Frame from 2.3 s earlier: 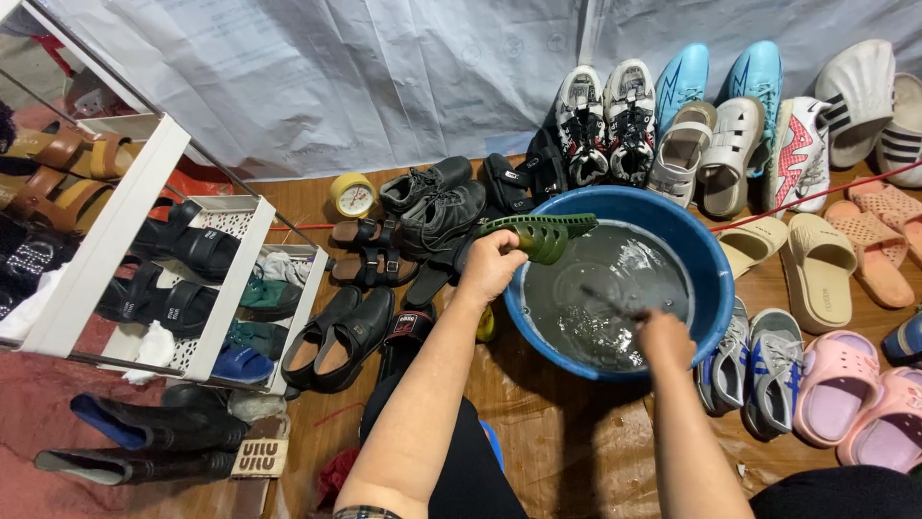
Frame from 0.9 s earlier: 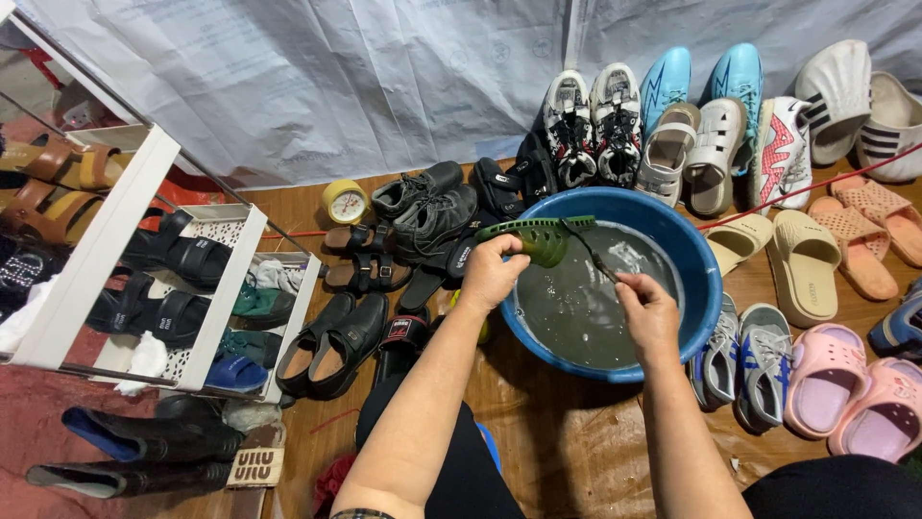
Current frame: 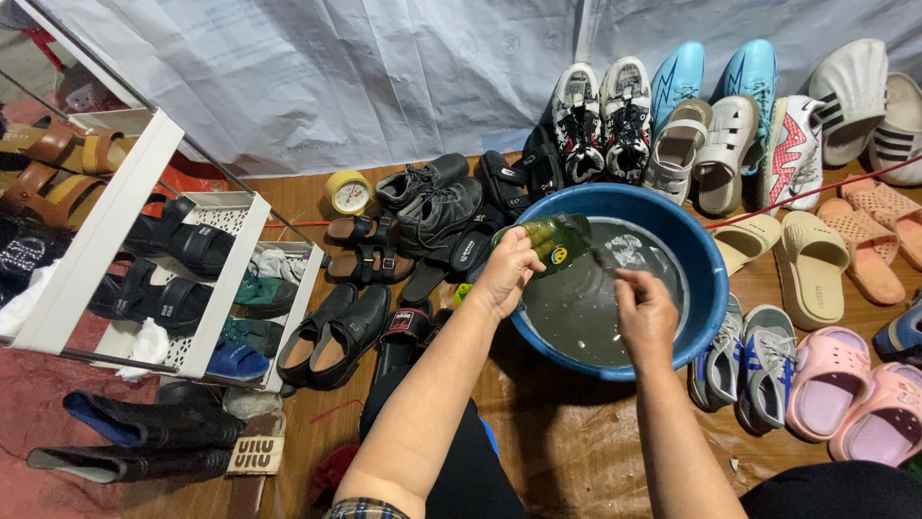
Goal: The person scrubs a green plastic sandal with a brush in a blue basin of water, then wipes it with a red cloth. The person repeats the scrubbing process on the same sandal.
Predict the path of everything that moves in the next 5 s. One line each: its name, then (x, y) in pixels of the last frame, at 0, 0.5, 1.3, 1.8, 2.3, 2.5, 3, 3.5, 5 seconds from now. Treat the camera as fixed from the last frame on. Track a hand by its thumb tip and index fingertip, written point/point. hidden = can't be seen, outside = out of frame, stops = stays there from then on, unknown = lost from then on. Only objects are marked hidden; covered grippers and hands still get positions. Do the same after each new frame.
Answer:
green plastic sandal with smiley: (545, 241) (548, 242) (540, 239) (544, 244) (539, 239) (536, 239) (541, 238) (546, 237) (574, 255)
dark toothbrush: (599, 259) (573, 270) (590, 256) (595, 255) (578, 270) (572, 280) (575, 282) (592, 273) (610, 210)
left hand: (548, 271)/(542, 227) (531, 253)/(517, 240) (543, 284)/(538, 238) (534, 261)/(535, 223) (507, 235)/(512, 222) (499, 235)/(507, 224) (489, 220)/(509, 225) (476, 213)/(511, 227) (540, 262)/(543, 260)
right hand: (620, 284)/(618, 274) (594, 293)/(595, 281) (613, 285)/(612, 274) (619, 287)/(619, 276) (605, 295)/(604, 284) (592, 301)/(591, 290) (585, 302)/(588, 293) (600, 304)/(606, 296) (607, 258)/(610, 255)

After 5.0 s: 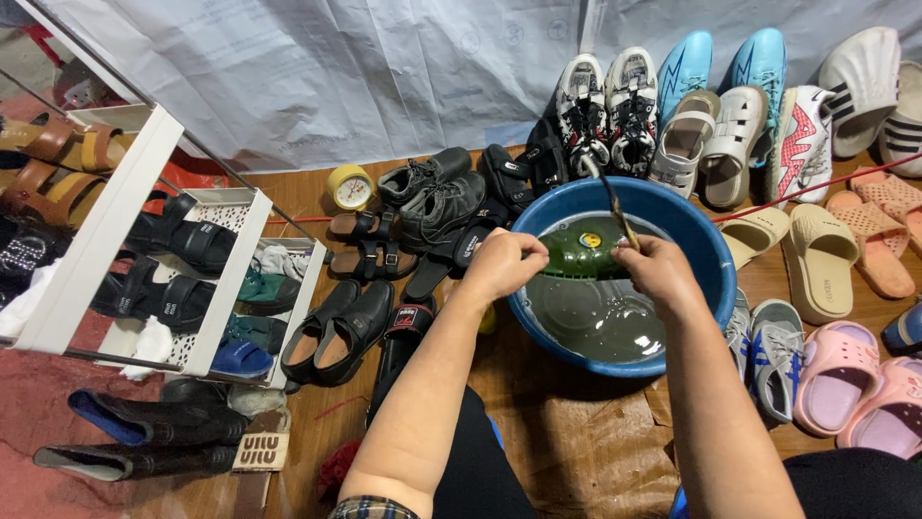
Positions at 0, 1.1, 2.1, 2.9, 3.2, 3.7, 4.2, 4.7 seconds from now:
green plastic sandal with smiley: (579, 251) (579, 253) (547, 258) (538, 243) (541, 243) (553, 237) (546, 234) (543, 239)
dark toothbrush: (615, 205) (619, 204) (631, 305) (592, 264) (586, 266) (614, 268) (603, 269) (564, 271)
left hand: (544, 259)/(547, 257) (559, 221)/(560, 257) (532, 265)/(544, 253) (517, 246)/(524, 232) (522, 248)/(529, 235) (520, 243)/(523, 225) (516, 242)/(517, 224) (527, 247)/(533, 233)
right hand: (612, 254)/(615, 251) (616, 239)/(620, 233) (644, 307)/(646, 315) (614, 299)/(610, 283) (603, 299)/(600, 284) (623, 305)/(621, 292) (611, 302)/(611, 289) (577, 300)/(574, 285)

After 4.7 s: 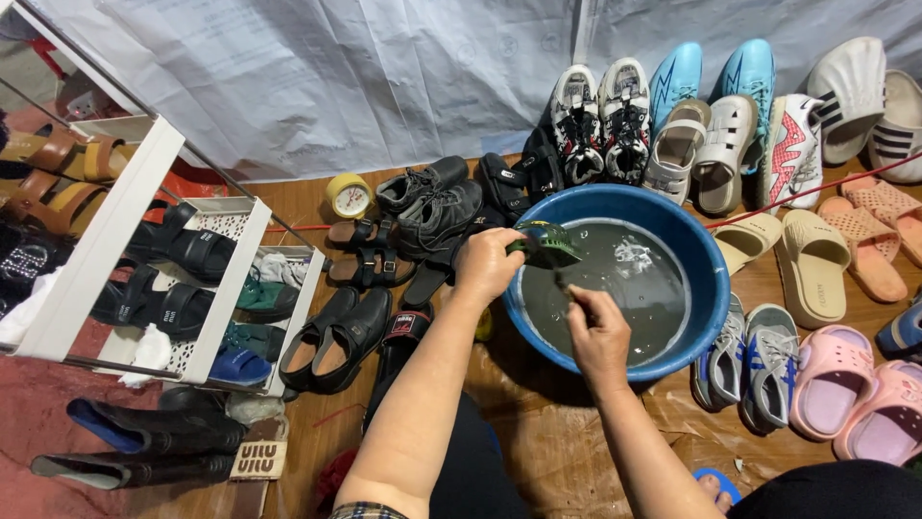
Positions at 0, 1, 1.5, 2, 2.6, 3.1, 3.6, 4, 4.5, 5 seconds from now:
green plastic sandal with smiley: (539, 245) (570, 265) (593, 271) (563, 268) (536, 243) (541, 260) (536, 258) (537, 248) (542, 242) (534, 238)
dark toothbrush: (559, 277) (629, 241) (624, 245) (589, 259) (579, 256) (604, 323) (560, 262) (564, 262) (589, 261) (610, 262)
left hand: (522, 253)/(528, 239) (532, 276)/(558, 267) (545, 277)/(553, 255) (536, 229)/(556, 247) (547, 264)/(540, 262) (558, 280)/(539, 281) (557, 279)/(544, 280) (555, 268)/(541, 269) (558, 266)/(547, 263) (545, 247)/(535, 251)
right hand: (573, 305)/(569, 290) (614, 278)/(616, 269) (613, 288)/(612, 285) (581, 295)/(581, 291) (594, 302)/(588, 267) (612, 332)/(618, 338) (587, 295)/(579, 271) (579, 296)/(576, 272) (600, 299)/(597, 273) (619, 300)/(621, 274)

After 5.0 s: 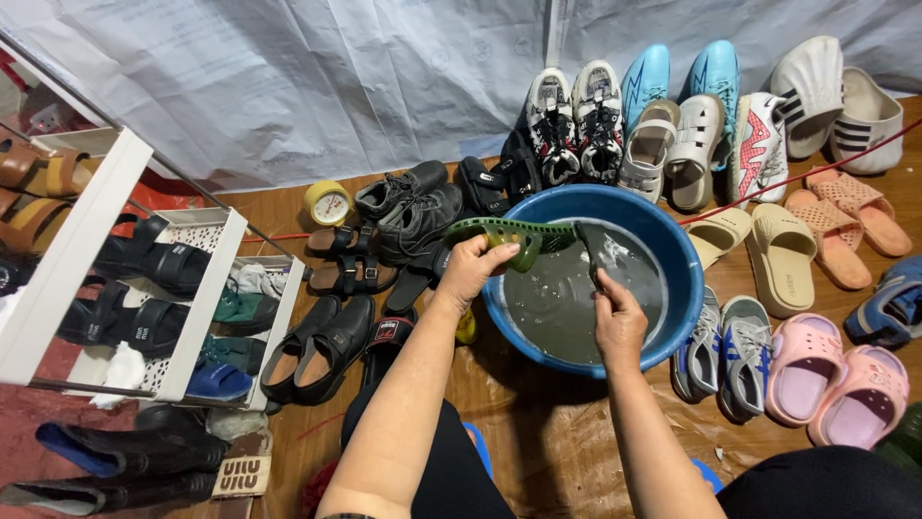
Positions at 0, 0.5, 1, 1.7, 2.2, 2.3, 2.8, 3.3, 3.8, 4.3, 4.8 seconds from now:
green plastic sandal with smiley: (513, 236) (513, 237) (515, 230) (507, 242) (500, 270) (502, 271) (517, 264) (515, 267) (510, 260) stops
dark toothbrush: (589, 258) (591, 256) (595, 257) (591, 306) (585, 280) (559, 289) (579, 280) (579, 280) (558, 288) (560, 284) (588, 276)
left hand: (524, 245)/(514, 249) (512, 236)/(506, 241) (496, 233)/(488, 236) (514, 238)/(504, 242) (494, 247)/(491, 249) (492, 250)/(491, 251) (502, 242)/(512, 242) (494, 243)/(493, 245) (485, 240)/(486, 239) stops
right hand: (599, 295)/(600, 269) (599, 293)/(601, 271) (598, 294)/(601, 273) (599, 315)/(603, 313) (607, 312)/(599, 290) (586, 315)/(570, 292) (603, 308)/(589, 288) (600, 313)/(591, 289) (578, 317)/(567, 292) (580, 318)/(572, 294) (605, 312)/(602, 287)

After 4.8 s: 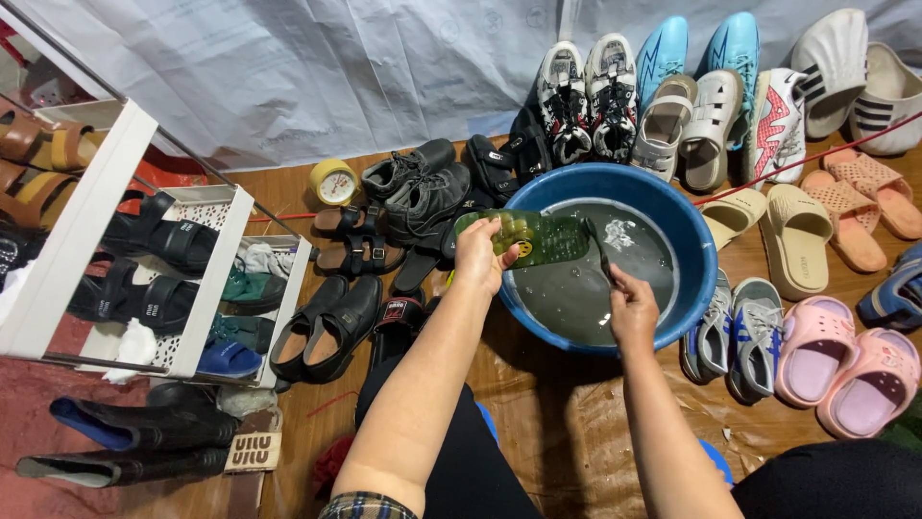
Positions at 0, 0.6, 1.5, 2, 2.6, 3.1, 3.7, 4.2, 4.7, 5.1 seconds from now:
green plastic sandal with smiley: (523, 238) (521, 236) (524, 244) (538, 259) (508, 234) stops
dark toothbrush: (601, 255) (558, 263) (578, 258) (568, 274) (570, 263) (591, 254) (548, 271) (568, 261) (593, 251) (595, 255)
left hand: (499, 219)/(494, 218) (494, 219)/(491, 219) (509, 222)/(509, 226) (539, 243)/(541, 243) (489, 215)/(492, 216) stops
right hand: (617, 291)/(614, 266) (572, 294)/(566, 272) (604, 283)/(590, 263) (574, 281)/(563, 271) (596, 291)/(580, 268) (615, 290)/(605, 265) (567, 297)/(555, 274) (583, 294)/(577, 270) (611, 291)/(608, 263) (610, 292)/(606, 265)

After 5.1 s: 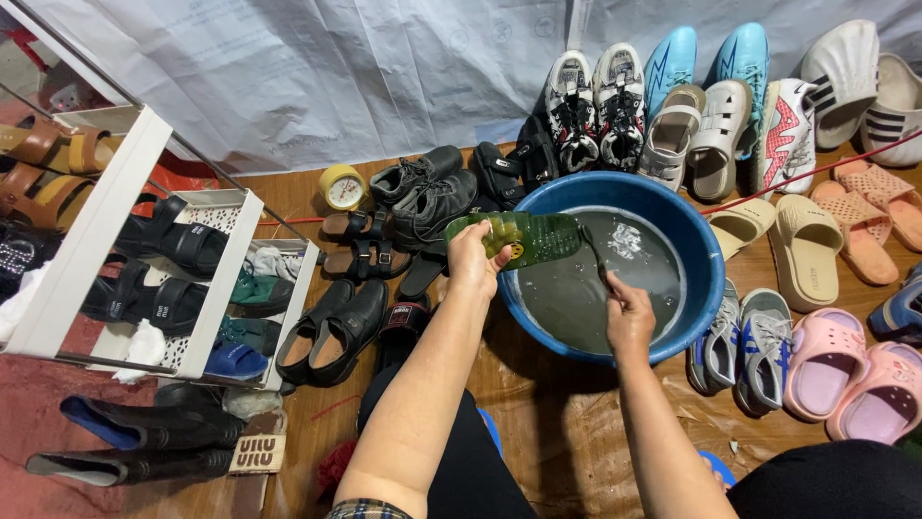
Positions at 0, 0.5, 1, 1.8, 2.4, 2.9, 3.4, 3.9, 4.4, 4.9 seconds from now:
dark toothbrush: (599, 262) (564, 269) (591, 264) (612, 263) (576, 268) (549, 271) (562, 261) (589, 263) (597, 262) (555, 272)
right hand: (614, 300)/(611, 273) (586, 304)/(576, 278) (610, 298)/(603, 274) (627, 299)/(622, 276) (588, 299)/(582, 274) (569, 304)/(561, 279) (575, 297)/(573, 271) (600, 297)/(597, 270) (604, 301)/(605, 275) (571, 304)/(565, 280)

